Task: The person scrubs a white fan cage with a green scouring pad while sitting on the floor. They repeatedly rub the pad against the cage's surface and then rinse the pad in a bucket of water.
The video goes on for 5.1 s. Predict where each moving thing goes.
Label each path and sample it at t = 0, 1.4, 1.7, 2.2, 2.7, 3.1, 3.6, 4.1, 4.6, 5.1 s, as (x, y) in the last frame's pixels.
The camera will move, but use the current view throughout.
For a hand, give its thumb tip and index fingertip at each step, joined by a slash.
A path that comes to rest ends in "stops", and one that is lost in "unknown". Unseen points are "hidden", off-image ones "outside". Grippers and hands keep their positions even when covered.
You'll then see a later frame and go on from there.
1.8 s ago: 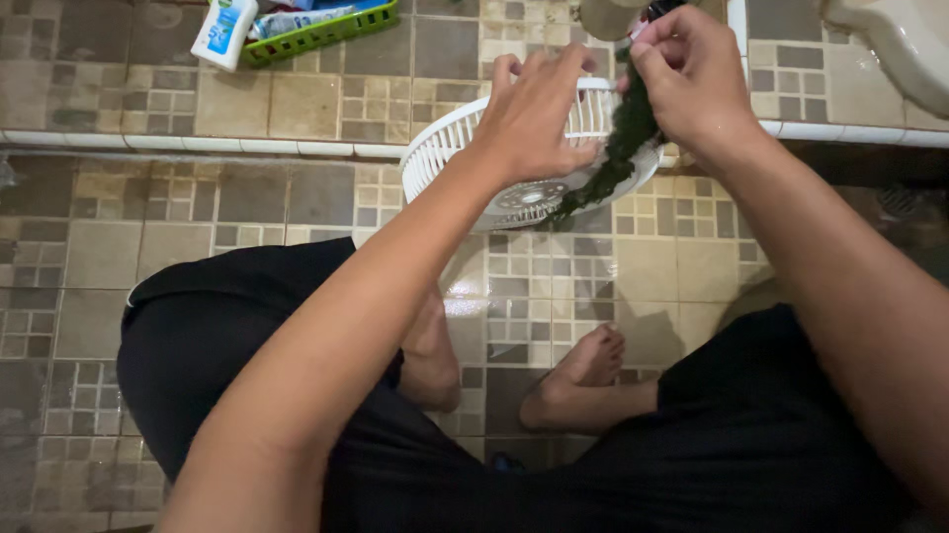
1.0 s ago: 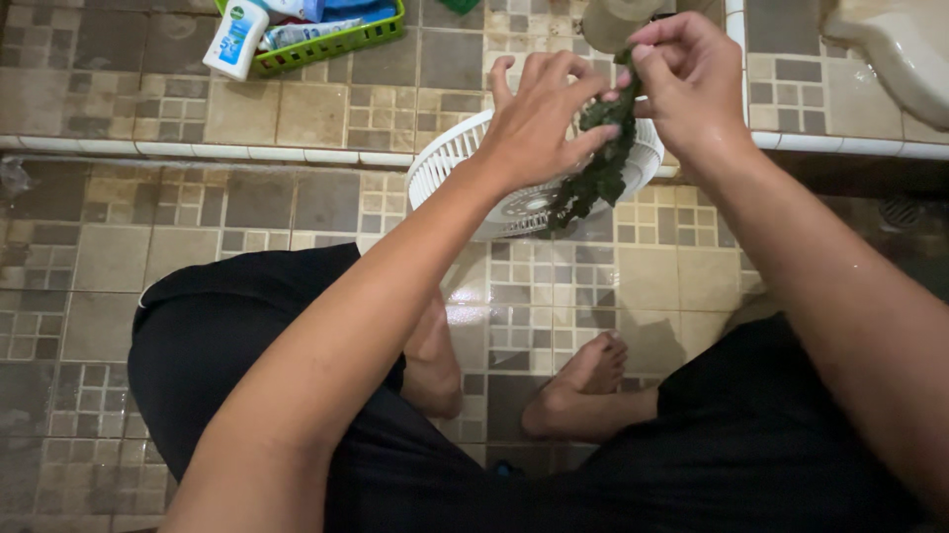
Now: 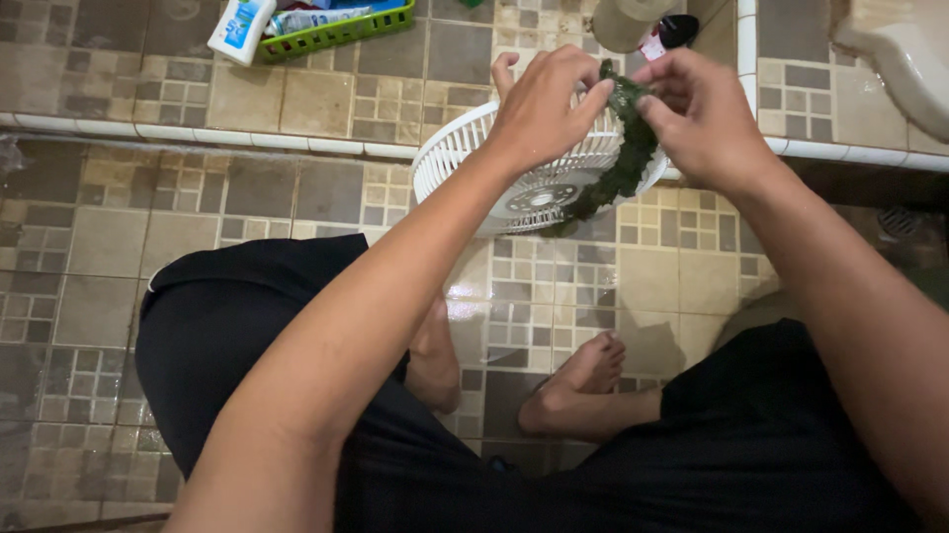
green scouring pad: (629, 157) (609, 179) (608, 179) (612, 182) (626, 185) (625, 184) (616, 186) (614, 186) (619, 170) (613, 178)
left hand: (607, 87)/(592, 93) (606, 155)/(605, 78) (606, 156)/(608, 80) (603, 159)/(615, 65) (621, 161)/(630, 60) (616, 164)/(635, 52) (612, 158)/(629, 47) (617, 151)/(628, 35) (611, 146)/(614, 33) (605, 148)/(621, 44)
right hand: (640, 106)/(638, 85) (623, 109)/(626, 106) (626, 113)/(636, 103) (634, 125)/(636, 115) (642, 108)/(651, 104) (629, 114)/(639, 103) (635, 138)/(635, 126) (634, 127)/(635, 123) (639, 96)/(646, 93) (624, 114)/(631, 98)

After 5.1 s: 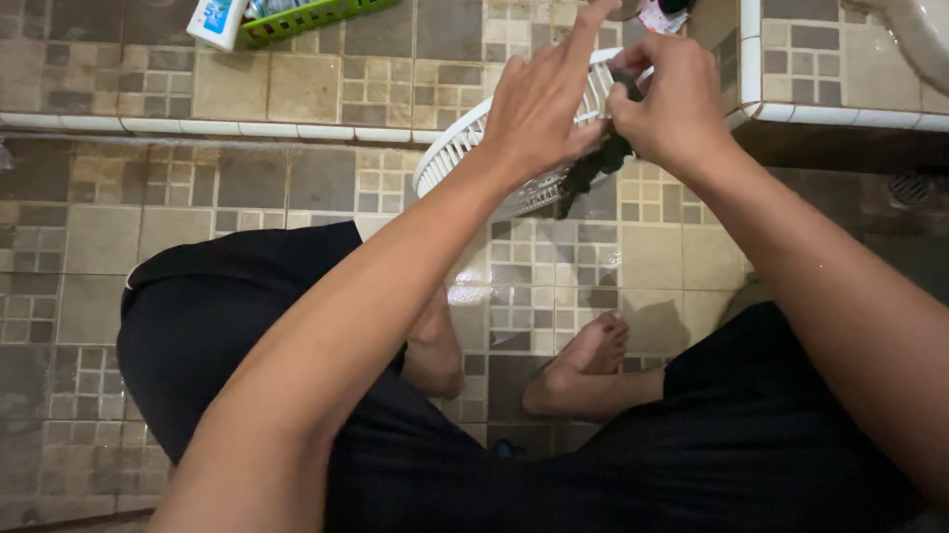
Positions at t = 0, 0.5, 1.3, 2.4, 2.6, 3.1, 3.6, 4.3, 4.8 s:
green scouring pad: (607, 152) (612, 154) (611, 160) (615, 166) (602, 159) (613, 143) (606, 155) (628, 142) (618, 155)
left hand: (598, 120)/(609, 5) (609, 122)/outside (600, 136)/(603, 48) (608, 142)/(605, 57) (608, 125)/(599, 43) (607, 119)/(584, 38) (605, 133)/(572, 55) (611, 133)/(598, 41) (609, 138)/(601, 24)
right hand: (616, 83)/(624, 66) (634, 93)/(640, 90) (610, 74)/(618, 67) (623, 78)/(628, 73) (627, 104)/(625, 93) (631, 52)/(638, 50) (611, 63)/(622, 68) (639, 57)/(644, 63) (606, 73)/(612, 61)

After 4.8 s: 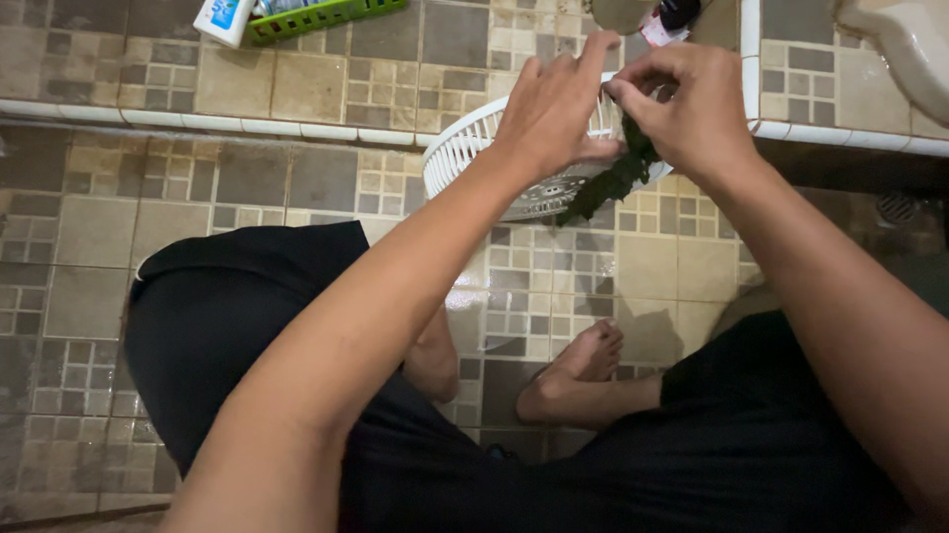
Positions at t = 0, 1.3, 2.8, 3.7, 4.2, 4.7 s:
green scouring pad: (626, 167) (604, 176) (631, 163) (635, 157) (629, 154) (627, 154)
left hand: (616, 151)/(614, 40) (592, 160)/(593, 64) (606, 152)/(612, 64) (610, 149)/(614, 63) (596, 148)/(595, 63) (595, 147)/(595, 66)
right hand: (618, 88)/(624, 76) (618, 101)/(621, 93) (641, 88)/(641, 80) (659, 82)/(670, 77) (636, 82)/(645, 67) (635, 86)/(646, 80)

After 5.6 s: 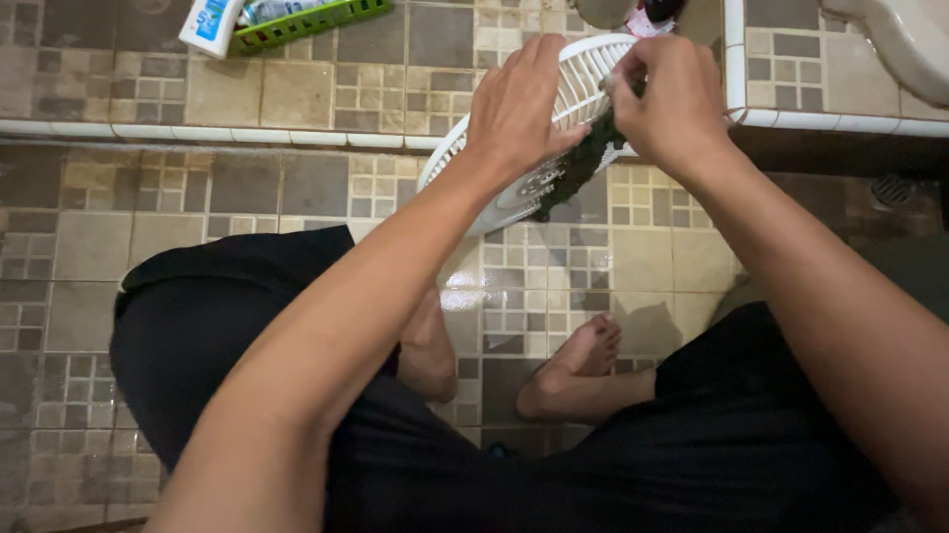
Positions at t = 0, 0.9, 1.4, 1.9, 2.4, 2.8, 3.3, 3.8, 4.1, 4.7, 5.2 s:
green scouring pad: (590, 150) (604, 134) (604, 148) (603, 159) (613, 154) (606, 150) (598, 148) (595, 153) (607, 149) (605, 149) (601, 156)
left hand: (581, 128)/(560, 53) (586, 129)/(563, 44) (587, 143)/(583, 49) (588, 151)/(579, 56) (591, 149)/(593, 51) (588, 137)/(579, 38) (583, 137)/(566, 46) (580, 134)/(567, 41) (588, 133)/(572, 41) (589, 147)/(582, 45) (584, 147)/(583, 61)
right hand: (614, 80)/(626, 79) (628, 55)/(632, 65) (604, 75)/(612, 64) (606, 81)/(615, 71) (609, 86)/(617, 69) (613, 104)/(619, 92) (608, 64)/(620, 62) (611, 94)/(622, 95) (627, 82)/(637, 82) (605, 78)/(610, 69) (596, 76)/(610, 68)

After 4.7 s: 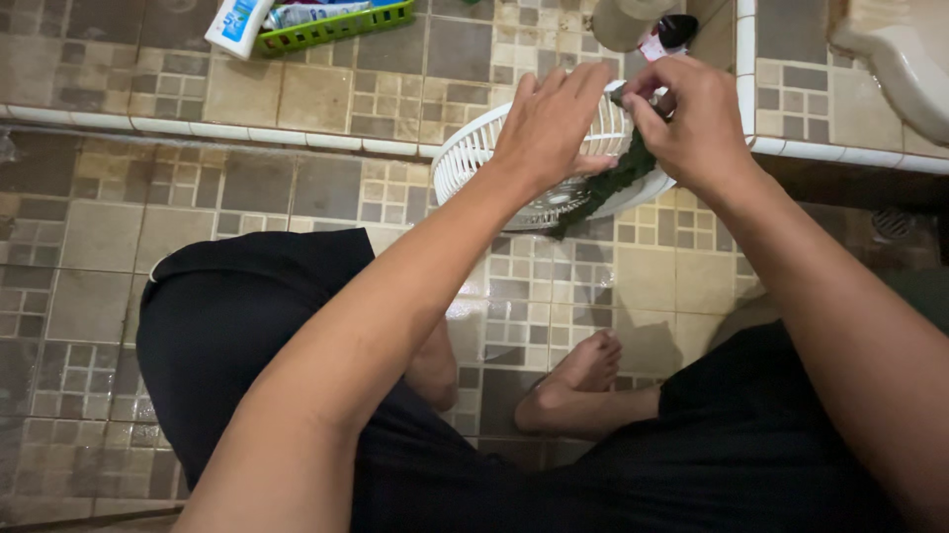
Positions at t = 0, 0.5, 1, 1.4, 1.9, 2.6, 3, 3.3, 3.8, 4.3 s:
white fan cage: (556, 157) (554, 160) (553, 161) (558, 163) (558, 163) (555, 157) (554, 158) (562, 153) (521, 148) (521, 152)
left hand: (608, 166)/(608, 69) (602, 166)/(608, 84) (604, 169)/(609, 81) (606, 175)/(614, 84) (612, 172)/(617, 86) (607, 161)/(603, 75) (608, 165)/(600, 85) (615, 160)/(619, 68) (607, 157)/(608, 79) (608, 158)/(606, 73)
right hand: (628, 101)/(633, 92) (619, 99)/(633, 92) (628, 103)/(622, 94) (631, 126)/(632, 115) (633, 102)/(638, 98) (637, 91)/(647, 90) (631, 106)/(639, 105) (655, 123)/(655, 122) (648, 78)/(648, 82) (641, 91)/(640, 94)

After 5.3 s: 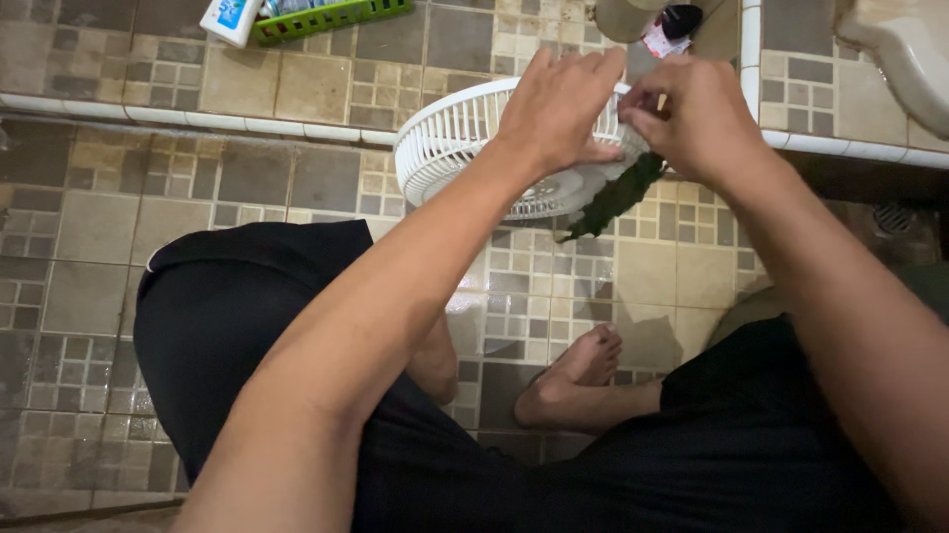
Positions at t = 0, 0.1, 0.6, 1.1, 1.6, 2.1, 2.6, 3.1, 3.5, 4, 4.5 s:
green scouring pad: (629, 184) (633, 184) (620, 180) (615, 172) (617, 185) (628, 168) (617, 175) (622, 184) (627, 185) (632, 174) (617, 168)
left hand: (614, 157)/(615, 62) (613, 158)/(614, 70) (609, 141)/(598, 64) (610, 143)/(595, 79) (612, 132)/(588, 71) (610, 148)/(611, 57) (609, 151)/(625, 41) (611, 149)/(623, 34) (615, 158)/(630, 47) (618, 137)/(597, 66) (610, 146)/(601, 68)
right hand: (628, 118)/(626, 103) (627, 108)/(629, 92) (626, 114)/(632, 103) (630, 90)/(638, 90) (630, 112)/(638, 120) (632, 90)/(634, 89) (623, 99)/(633, 93) (627, 116)/(635, 106) (631, 113)/(638, 108) (647, 91)/(653, 90) (628, 90)/(638, 88)

